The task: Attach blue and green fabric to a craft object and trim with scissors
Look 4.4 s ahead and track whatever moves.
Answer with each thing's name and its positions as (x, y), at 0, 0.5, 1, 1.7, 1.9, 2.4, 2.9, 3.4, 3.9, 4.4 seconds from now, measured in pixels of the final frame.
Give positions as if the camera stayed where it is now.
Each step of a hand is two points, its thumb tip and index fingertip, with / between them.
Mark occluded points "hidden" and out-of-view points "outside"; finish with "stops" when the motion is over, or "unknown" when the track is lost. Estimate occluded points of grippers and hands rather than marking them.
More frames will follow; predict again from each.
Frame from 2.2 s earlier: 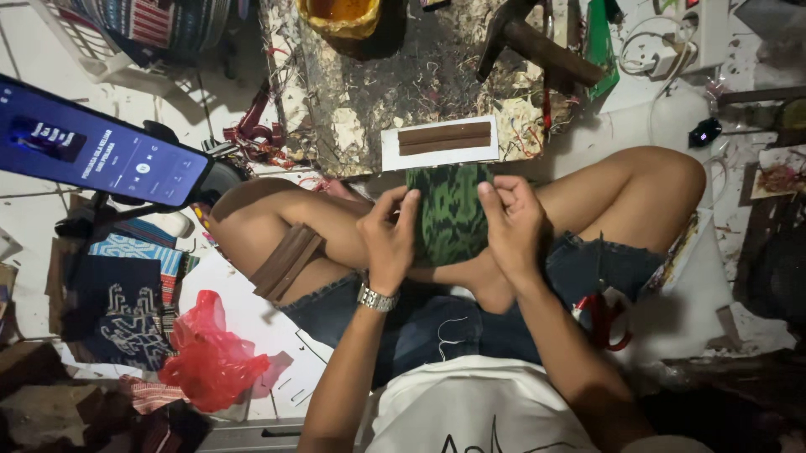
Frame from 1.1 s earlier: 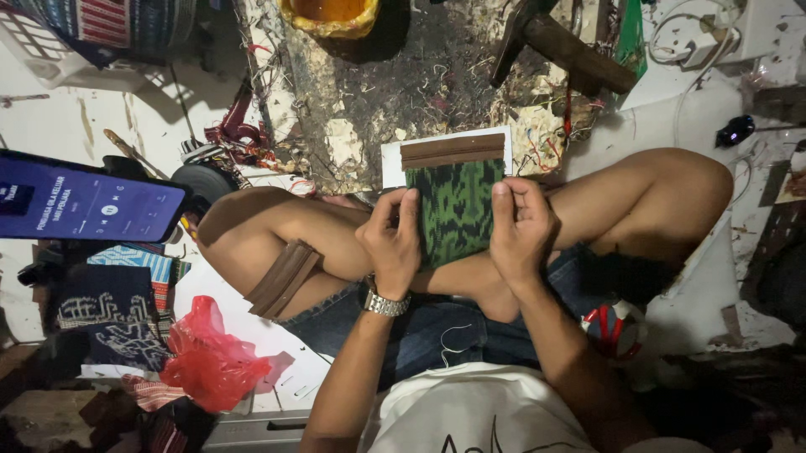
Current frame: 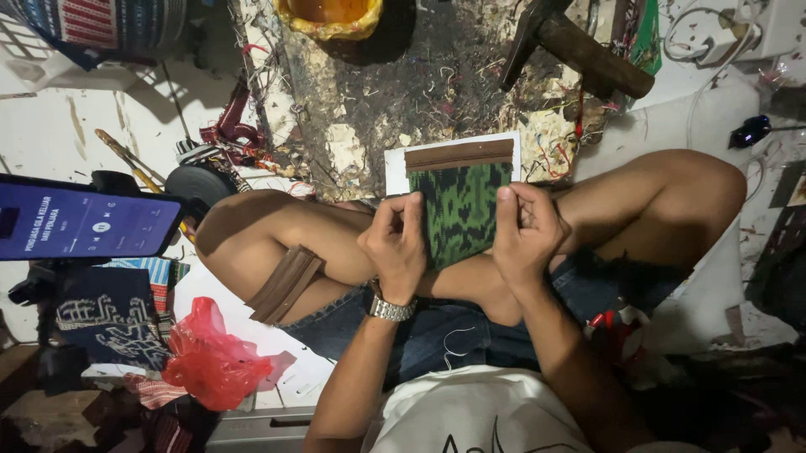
right hand: (506, 188)/(507, 187) (509, 187)/(507, 186) (508, 186)/(507, 185) (506, 185)/(506, 187) (508, 186)/(506, 187) (505, 183)/(505, 190) (503, 182)/(519, 180) (503, 186)/(492, 168) (457, 206)/(429, 172) (492, 204)/(486, 169)

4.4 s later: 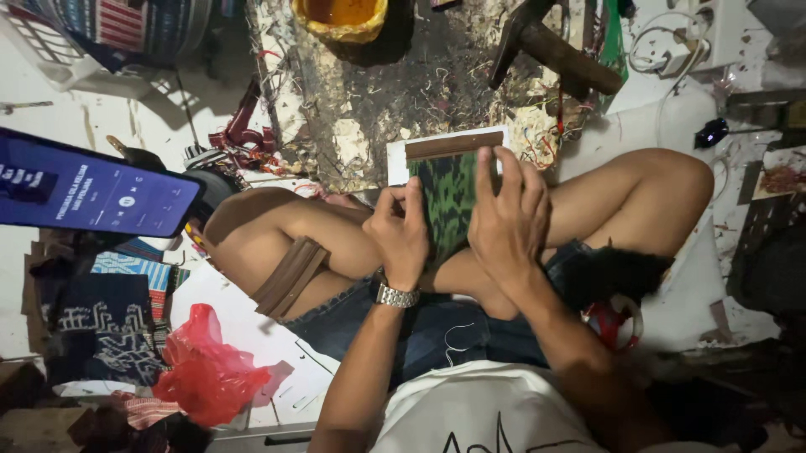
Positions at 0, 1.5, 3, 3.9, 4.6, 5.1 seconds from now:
green patterned fabric panel: (451, 201) (453, 211) (444, 216) (437, 220) (456, 206) (454, 201)
wooden-handled hammer: (554, 53) (543, 46) (476, 172) (444, 183) (527, 176) (542, 171)
left hand: (411, 182)/(413, 198) (432, 210)/(431, 220) (430, 202)/(434, 198) (422, 206)/(430, 203) (424, 202)/(431, 195) (423, 201)/(431, 195)
right hand: (487, 187)/(480, 154) (534, 66)/(552, 35) (456, 189)/(479, 190) (419, 197)/(438, 180) (503, 189)/(528, 177) (524, 186)/(540, 176)

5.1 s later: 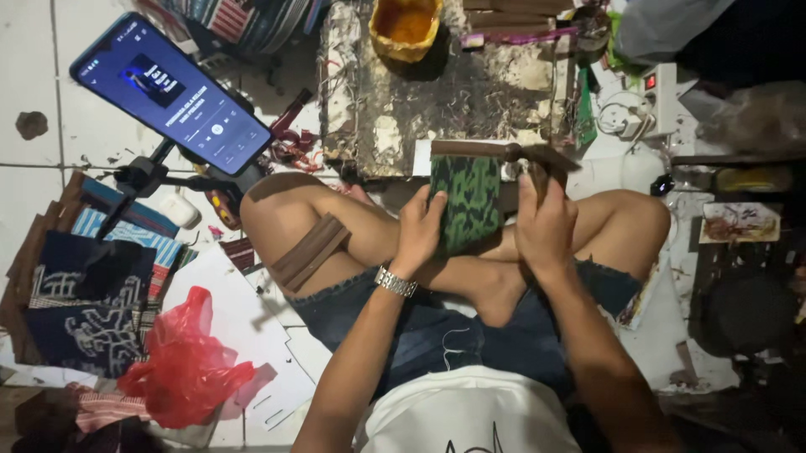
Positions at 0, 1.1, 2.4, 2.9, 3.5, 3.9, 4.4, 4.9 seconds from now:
green patterned fabric panel: (465, 200) (452, 210) (499, 249) (484, 264) (486, 258) (485, 272) (481, 272) (482, 282)
brown zipper strip: (469, 148) (469, 148) (521, 206) (514, 237) (522, 285) (542, 336) (539, 345) (492, 249)
wooden-handled hammer: (539, 176) (468, 170) (544, 136) stops
left hand: (438, 197)/(444, 195) (441, 197)/(447, 198) (501, 256)/(503, 248) (528, 261)/(516, 262) (542, 286)/(548, 285) (563, 323)/(569, 316) (553, 331)/(562, 329) (502, 275)/(491, 267)
right hand: (527, 181)/(538, 179) (453, 176)/(463, 159) (538, 233)/(547, 244) (538, 251)/(540, 257) (541, 280)/(557, 270) (576, 312)/(581, 304) (576, 313)/(580, 306) (549, 280)/(565, 228)

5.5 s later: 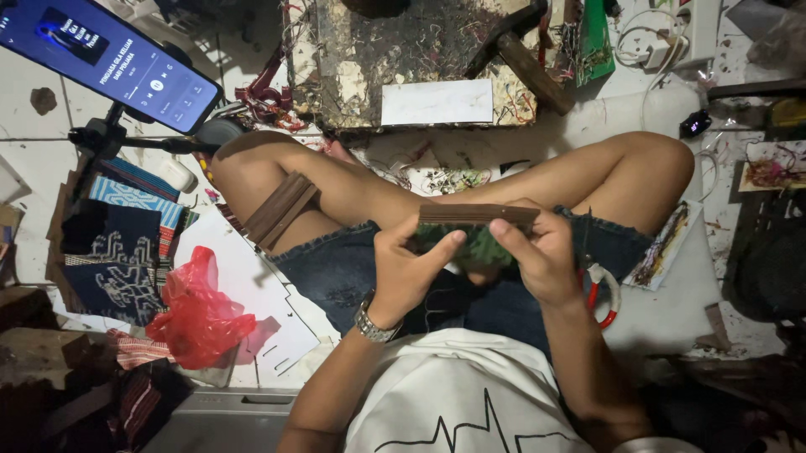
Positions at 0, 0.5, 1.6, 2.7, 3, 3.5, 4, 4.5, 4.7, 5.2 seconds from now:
green patterned fabric panel: (474, 244) (444, 234) hidden (109, 283) stops
brown zipper strip: (479, 214) (438, 194) hidden (57, 273) (57, 273) (57, 273) (57, 273) (57, 273) (57, 273) hidden
stack of tan-backed fabric panels: outside outside hidden outside outside outside outside outside (513, 142) (554, 230)
left hand: (463, 234)/(451, 225) (426, 243)/(417, 237) (113, 254)/(75, 265) (0, 249)/outside outside outside unknown
right hand: (495, 224)/(492, 217) (465, 231)/(476, 233) (378, 231)/(375, 221) (367, 215)/(375, 210) (367, 214)/(376, 210) (372, 216)/(375, 211) (384, 215)/(381, 204) (464, 165)/(421, 101) (459, 187)/(460, 154) (520, 209)/(500, 189)

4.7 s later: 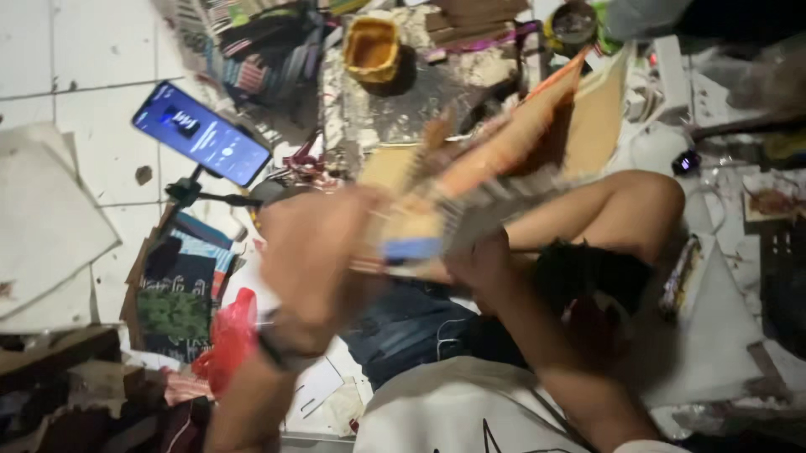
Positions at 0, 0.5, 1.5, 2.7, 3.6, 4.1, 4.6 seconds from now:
stack of tan-backed fabric panels: (491, 170) (554, 260) (492, 262) (483, 257) (413, 274) (421, 191) (421, 191)
orange striped woven panel with tan backing: hidden (485, 230) (434, 268) (418, 273) (489, 246) (449, 271) (458, 282)
left hand: (403, 241)/(381, 195) (501, 317)/(498, 245) (443, 272)/(441, 255) (393, 279)/(386, 249) (425, 291)/(425, 267) (405, 272)/(417, 265) (418, 265)/(429, 274)
right hand: (467, 223)/(467, 195) (523, 240)/(507, 224) (480, 268)/(489, 244) (434, 266)/(433, 257) (485, 251)/(498, 266) (469, 253)/(474, 271) (499, 247)/(483, 247)

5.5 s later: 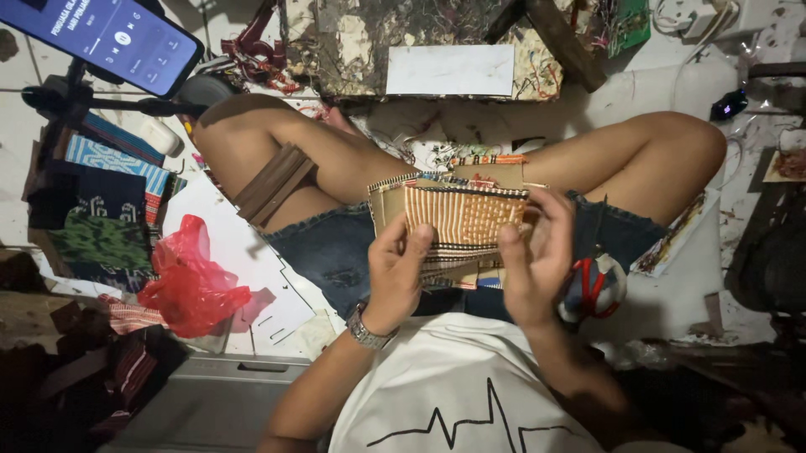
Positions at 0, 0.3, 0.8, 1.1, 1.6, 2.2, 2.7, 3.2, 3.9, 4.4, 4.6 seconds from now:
orange striped woven panel with tan backing: (463, 226) (460, 226) (468, 221) (460, 218) (466, 236) (462, 265) (457, 264) (464, 249) (474, 265) (480, 256) (482, 248)
left hand: (421, 230)/(424, 212) (424, 228)/(424, 210) (455, 224)/(443, 194) (444, 219)/(435, 190) (448, 265)/(463, 240) (431, 234)/(418, 260) (439, 218)/(436, 236) (445, 226)/(445, 239) (485, 214)/(481, 230) (479, 214)/(480, 227) (461, 226)/(458, 240)
right hand: (503, 227)/(530, 192) (501, 216)/(492, 220) (506, 195)/(499, 187) (463, 225)/(469, 188) (487, 218)/(467, 205) (535, 200)/(531, 190) (527, 203)/(523, 200) (492, 225)/(491, 230) (579, 216)/(577, 217) (589, 212)/(585, 216) (613, 228)/(626, 216)

